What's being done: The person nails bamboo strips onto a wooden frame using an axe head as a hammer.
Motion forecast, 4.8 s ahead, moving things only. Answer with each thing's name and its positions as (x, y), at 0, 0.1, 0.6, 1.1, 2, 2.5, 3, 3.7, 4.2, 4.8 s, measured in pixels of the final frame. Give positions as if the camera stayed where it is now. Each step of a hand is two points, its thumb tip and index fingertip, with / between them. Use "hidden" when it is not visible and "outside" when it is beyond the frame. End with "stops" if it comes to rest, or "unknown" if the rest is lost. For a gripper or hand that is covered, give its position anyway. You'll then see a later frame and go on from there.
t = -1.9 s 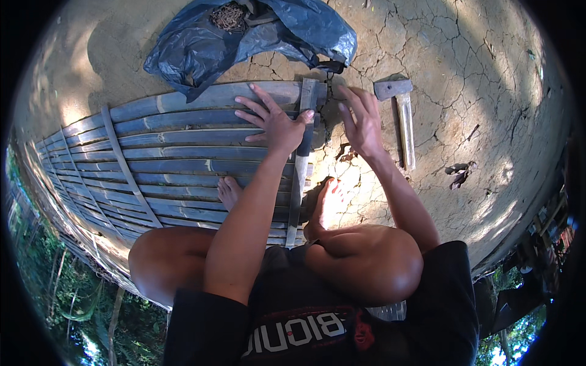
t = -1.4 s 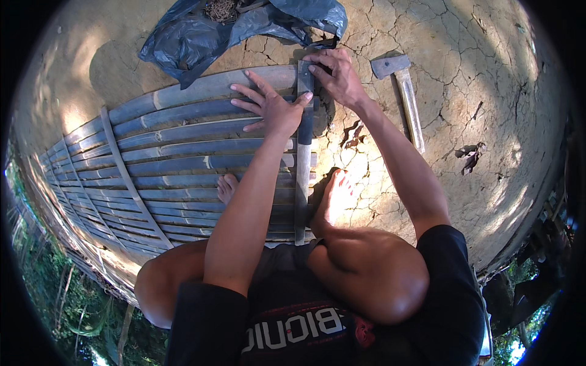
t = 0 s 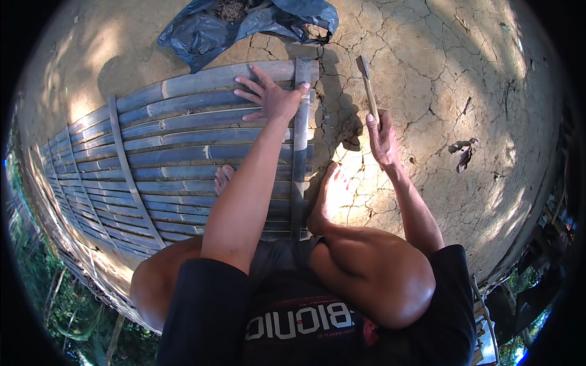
small axe with wooden handle: (370, 93) (369, 97) (331, 118) (324, 92) (324, 108) (333, 78) (338, 77) (336, 84) (332, 87) (331, 80)
left hand: (307, 85)/(249, 69) (302, 88)/(246, 76) (301, 107)/(265, 100) (301, 109)/(264, 104) (300, 111)/(264, 105) (301, 104)/(265, 101) unknown
right hand: (369, 115)/(374, 117) (367, 118)/(372, 119) (347, 140)/(355, 119) (347, 111)/(350, 90) (343, 124)/(342, 107) (345, 86)/(341, 92) (350, 79)/(346, 97) (351, 104)/(344, 103) (348, 104)/(351, 102) (353, 92)/(355, 94)

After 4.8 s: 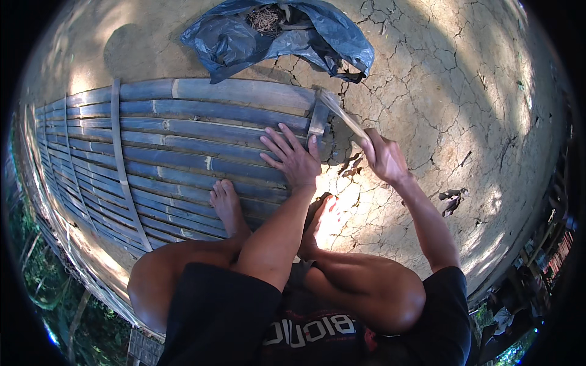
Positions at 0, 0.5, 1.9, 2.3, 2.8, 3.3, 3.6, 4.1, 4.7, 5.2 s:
small axe with wooden handle: (348, 119) (370, 108) (370, 109) (362, 117) (372, 110) (364, 114) (371, 112) (374, 107) (364, 115) (371, 131)
right hand: (367, 136)/(366, 135) (376, 135)/(373, 129) (384, 114)/(369, 136) (378, 125)/(364, 146) (381, 116)/(367, 138) (376, 126)/(362, 145) (383, 131)/(368, 135) (385, 124)/(366, 139) (380, 121)/(364, 142) (374, 144)/(366, 149)

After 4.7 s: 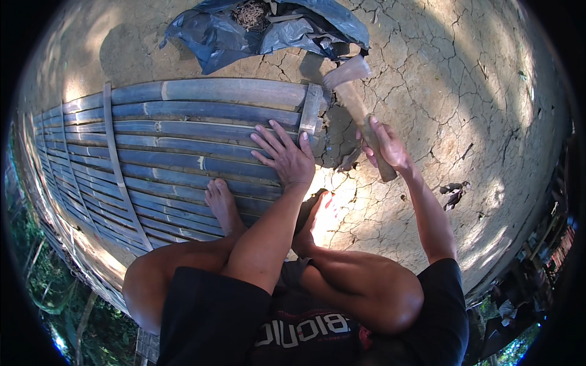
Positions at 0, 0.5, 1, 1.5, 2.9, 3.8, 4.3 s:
small axe with wooden handle: (359, 108) (366, 125) (344, 115) (360, 121) (362, 120) (344, 123) (349, 125)
right hand: (376, 115)/(359, 136) (369, 139)/(362, 143) (362, 132)/(353, 143) (367, 136)/(362, 134) (375, 136)/(369, 134) (358, 144)/(366, 135) (364, 148)/(361, 140)

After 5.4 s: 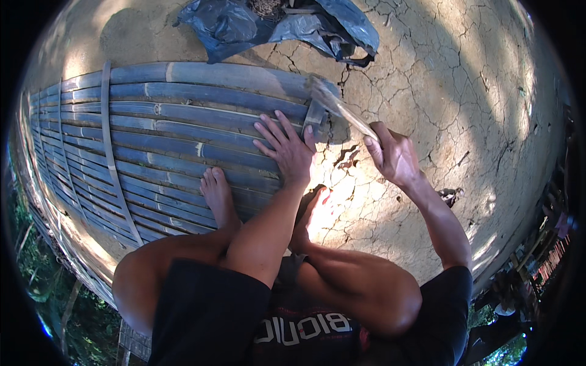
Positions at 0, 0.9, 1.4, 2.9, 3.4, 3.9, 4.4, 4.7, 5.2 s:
small axe with wooden handle: (350, 117) (382, 119) (385, 144) (365, 116) (352, 106) (350, 107) (346, 117) (365, 116) (406, 138)
right hand: (365, 136)/(372, 132) (384, 142)/(380, 146) (375, 162)/(390, 158) (373, 140)/(367, 144) (369, 124)/(372, 133) (363, 128)/(369, 132) (355, 138)/(360, 134) (370, 140)/(374, 145) (329, 107)/(334, 86)

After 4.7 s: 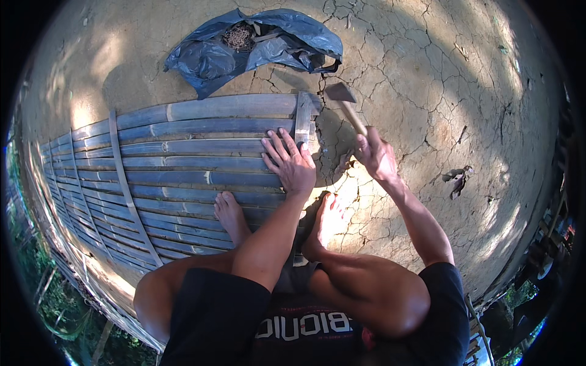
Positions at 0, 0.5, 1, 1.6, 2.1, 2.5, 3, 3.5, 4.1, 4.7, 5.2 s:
small axe with wooden handle: (351, 114) (394, 125) stops
small metal nail: hidden hidden hidden hidden hidden hidden hidden hidden (277, 78) (316, 134) (318, 147)
left hand: (303, 147)/(281, 129) (277, 118)/(270, 94) (276, 112)/(276, 91) (278, 125)/(278, 93) (281, 125)/(277, 89) (284, 123)/(275, 91) (240, 49)/(243, 46) (243, 47)/(244, 45) (275, 77)/(283, 73) (310, 129)/(313, 126) (312, 149)/(318, 141)
right hand: (360, 136)/(366, 140) (316, 114)/(315, 93) (314, 113)/(314, 92) (303, 156)/(313, 151) (293, 164)/(309, 159) (296, 165)/(311, 160) (298, 168)/(314, 164) (297, 169)/(313, 164) (294, 167)/(311, 162) (318, 141)/(322, 138) (319, 148)/(322, 147)

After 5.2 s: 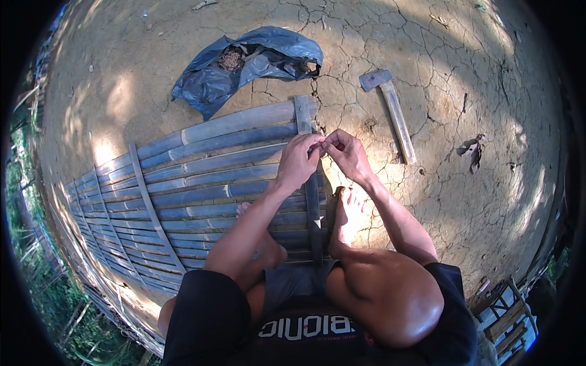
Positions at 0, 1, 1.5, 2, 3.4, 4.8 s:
small axe with wooden handle: (391, 108) (392, 106) (391, 106) (361, 106) (331, 116) (332, 97)
small metal nail: (322, 144) (299, 103) (299, 102) (302, 104) hidden hidden
left hand: (318, 147)/(321, 138) (296, 101)/(295, 99) (297, 101)/(295, 99) (298, 104)/(297, 101) (312, 154)/(297, 138) (316, 168)/(311, 144)
right hand: (324, 145)/(327, 143) (389, 118)/(400, 104) (389, 118)/(400, 104) (364, 128)/(368, 117) (346, 134)/(345, 115) (344, 121)/(342, 103)

